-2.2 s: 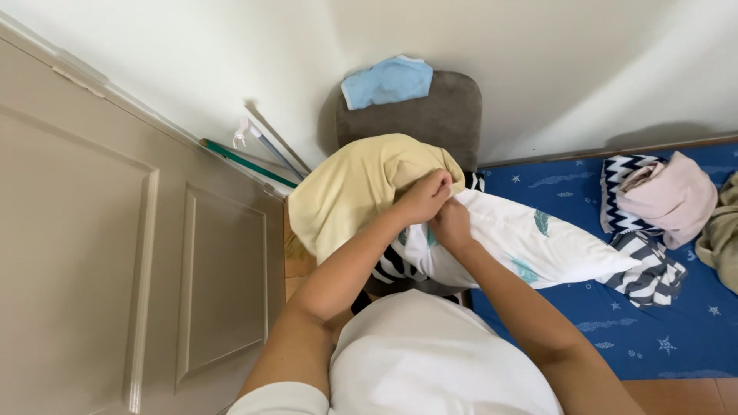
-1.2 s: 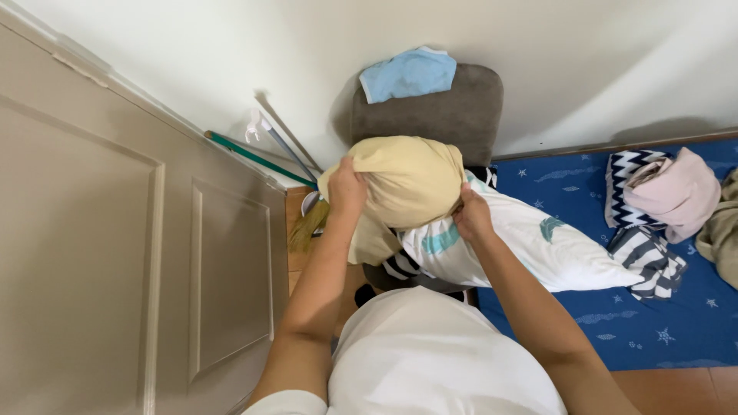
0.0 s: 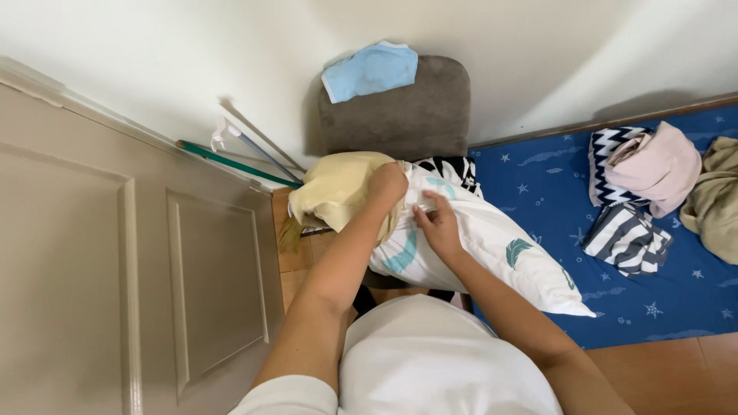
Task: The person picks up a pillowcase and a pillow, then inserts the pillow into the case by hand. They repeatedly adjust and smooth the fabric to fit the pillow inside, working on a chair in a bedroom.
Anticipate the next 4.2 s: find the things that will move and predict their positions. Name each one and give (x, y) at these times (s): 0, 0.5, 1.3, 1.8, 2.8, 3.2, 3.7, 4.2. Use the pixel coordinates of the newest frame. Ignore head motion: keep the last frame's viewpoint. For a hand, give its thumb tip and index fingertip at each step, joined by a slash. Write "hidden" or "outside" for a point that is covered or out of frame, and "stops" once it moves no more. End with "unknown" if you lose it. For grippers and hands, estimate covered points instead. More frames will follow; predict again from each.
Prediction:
pale yellow pillowcase: (348, 190) (354, 188) (366, 169) (368, 150) (338, 159) (347, 153) (352, 153) (356, 152)
white pillow with teal feather print: (479, 240) (486, 237) (504, 205) (498, 186) (467, 217) (456, 208) stops
left hand: (400, 173)/(399, 174) (450, 180)/(456, 184) (426, 187)/(424, 175) (401, 193)/(398, 183) (438, 168)/(444, 158) (417, 185)/(427, 164) (382, 208)/(376, 190) (398, 197)/(398, 196)
right hand: (415, 209)/(423, 194) (402, 227)/(397, 222) (432, 184)/(430, 173) (436, 175)/(439, 167) (435, 181)/(451, 168) (425, 193)/(421, 192) (444, 162)/(429, 161) (455, 160)/(440, 157)

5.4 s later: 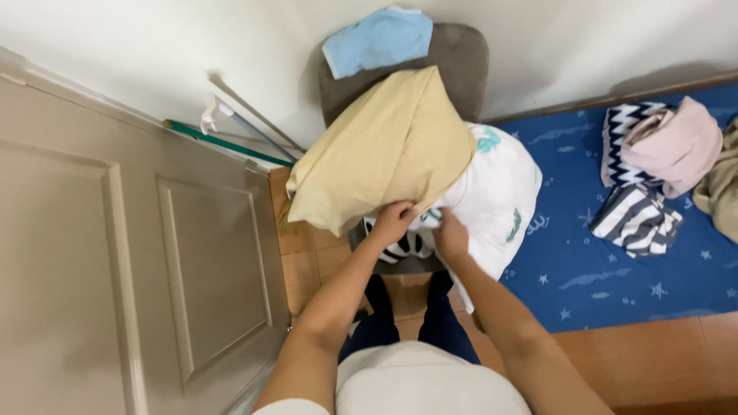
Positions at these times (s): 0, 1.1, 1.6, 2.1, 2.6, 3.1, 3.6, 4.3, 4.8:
pale yellow pillowcase: (383, 148) (357, 151) (364, 148) (373, 141) (384, 141) (382, 138) (377, 144) (374, 142) (370, 140)
white pillow with teal feather print: (487, 202) (498, 230) (501, 221) (494, 218) (501, 217) (487, 219) (493, 225) (497, 200) (480, 205)
left hand: (418, 211)/(415, 210) (424, 163)/(417, 162) (428, 163)/(421, 163) (460, 164)/(455, 163) (445, 186)/(456, 172) (401, 192)/(400, 191) (412, 188)/(408, 184) (419, 181)/(418, 182) (438, 170)/(439, 166)
right hand: (434, 227)/(440, 210) (480, 186)/(481, 170) (452, 200)/(467, 168) (435, 190)/(433, 179) (446, 173)/(449, 159) (440, 177)/(449, 162) (444, 200)/(446, 182) (451, 185)/(458, 190) (415, 201)/(410, 189)

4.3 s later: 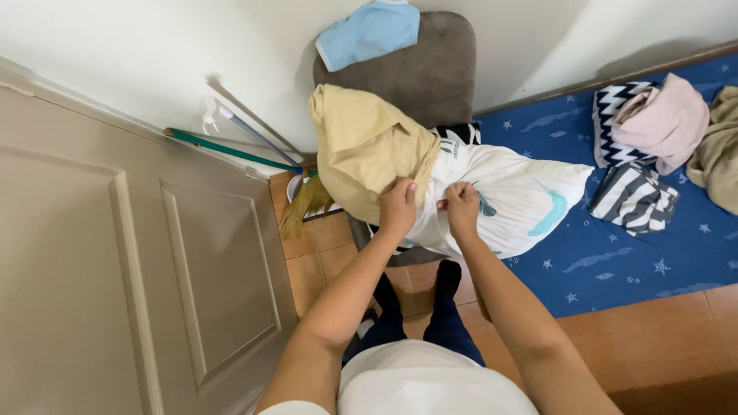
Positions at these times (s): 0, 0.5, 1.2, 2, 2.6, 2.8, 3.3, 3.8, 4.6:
pale yellow pillowcase: (369, 150) (365, 148) (373, 144) (376, 139) (364, 168) (370, 163) (370, 165) (365, 163) (360, 158)
white pillow with teal feather print: (494, 198) (477, 204) (486, 192) (494, 185) (492, 205) (481, 200) (470, 198) (465, 195) (474, 225)
left hand: (415, 185)/(415, 186) (434, 173)/(435, 169) (411, 196)/(405, 191) (409, 192)/(407, 190) (441, 170)/(447, 171) (450, 172)/(456, 170) (424, 223)/(419, 205) (396, 229)/(394, 224) (408, 218)/(403, 208)
right hand: (448, 187)/(455, 191) (413, 205)/(408, 193) (434, 176)/(427, 173) (431, 219)/(436, 197) (459, 184)/(463, 189) (448, 189)/(451, 190) (450, 182)/(460, 186) (419, 259)/(433, 219) (458, 187)/(457, 176)

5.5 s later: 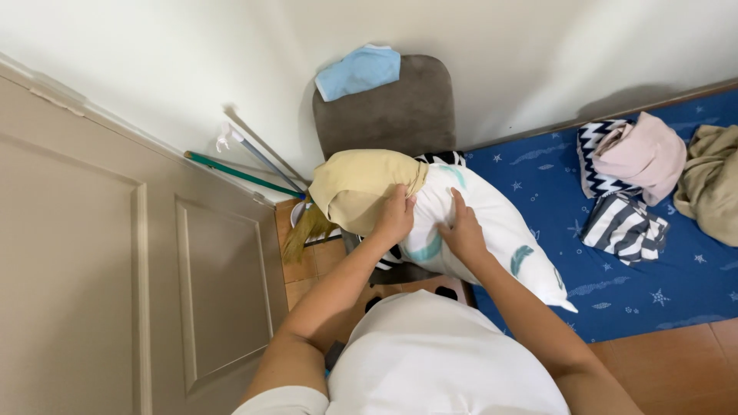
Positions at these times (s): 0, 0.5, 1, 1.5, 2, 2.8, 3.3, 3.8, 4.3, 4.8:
pale yellow pillowcase: (363, 184) (351, 187) (352, 174) (353, 179) (352, 173) (356, 176) (370, 164) (356, 174) (354, 177) (368, 156)
white pillow with teal feather print: (479, 228) (478, 205) (462, 199) (465, 199) (459, 180) (477, 205) (467, 204) (466, 201) (458, 213) (463, 212)
left hand: (413, 197)/(407, 194) (411, 173)/(412, 163) (403, 172)/(407, 160) (399, 175)/(399, 159) (387, 204)/(380, 200) (421, 174)/(424, 175) (436, 195)/(442, 188) (417, 209)/(422, 186) (415, 210)/(421, 186) (395, 214)/(393, 205)
right hand: (436, 228)/(453, 189) (418, 204)/(404, 189) (407, 182)/(400, 170) (427, 242)/(427, 207) (421, 204)/(424, 196) (452, 188)/(449, 174) (462, 155)/(417, 160) (442, 154)/(441, 157) (416, 164)/(410, 170) (448, 162)/(442, 160)

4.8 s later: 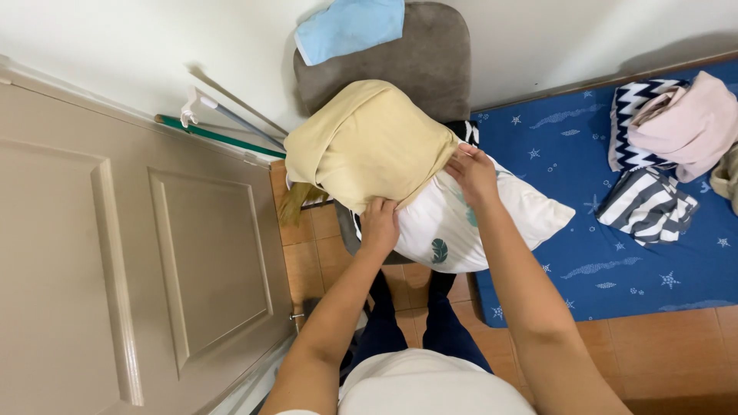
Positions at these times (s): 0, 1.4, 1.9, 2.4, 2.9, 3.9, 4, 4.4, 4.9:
pale yellow pillowcase: (371, 145) (366, 158) (334, 198) (341, 183) (351, 166) (359, 152) (359, 153) (359, 158) (362, 175)
white pillow with teal feather print: (473, 213) (469, 227) (471, 232) (483, 223) (484, 196) (481, 198) (483, 196) (480, 189) (486, 224)
left hand: (398, 212)/(396, 203) (390, 225)/(386, 223) (403, 201)/(400, 197) (421, 182)/(421, 167) (410, 202)/(401, 186) (429, 184)/(430, 180) (426, 185)/(426, 177) (416, 211)/(408, 197) (438, 179)/(441, 169)
right hand: (462, 153)/(455, 150) (455, 196)/(451, 190) (470, 179)/(466, 169) (426, 254)/(442, 204) (466, 177)/(469, 174) (457, 183)/(452, 167) (452, 216)/(448, 196) (442, 225)/(445, 200) (466, 196)/(466, 184)

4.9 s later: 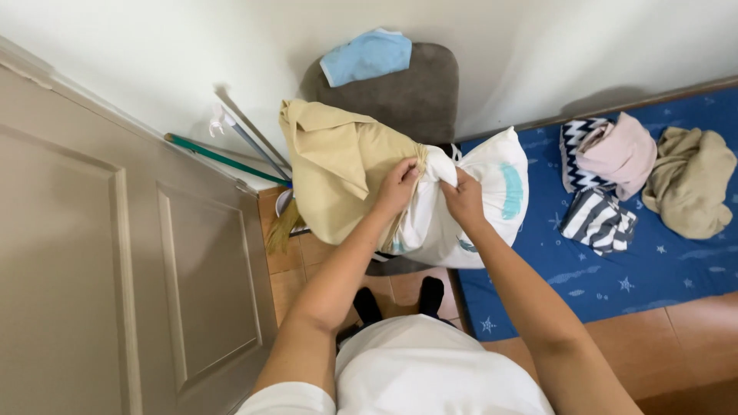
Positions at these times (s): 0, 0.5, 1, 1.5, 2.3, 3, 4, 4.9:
pale yellow pillowcase: (346, 167) (346, 156) (355, 147) (351, 153) stops
white pillow with teal feather print: (461, 205) (452, 199) (462, 183) (453, 196) (460, 193) (454, 191) (448, 203) (445, 210)
left hand: (416, 167)/(418, 160) (413, 158)/(414, 154) (419, 177)/(416, 160) (415, 155)/(415, 151) (427, 188)/(429, 165) (387, 214)/(386, 211) (416, 208)/(424, 184) (392, 231)/(389, 220)
right hand: (442, 181)/(441, 171) (434, 178)/(443, 154) (445, 171)/(453, 139) (426, 179)/(425, 154) (449, 184)/(446, 174) (414, 244)/(422, 202) (427, 181)/(416, 172) (441, 177)/(446, 171)

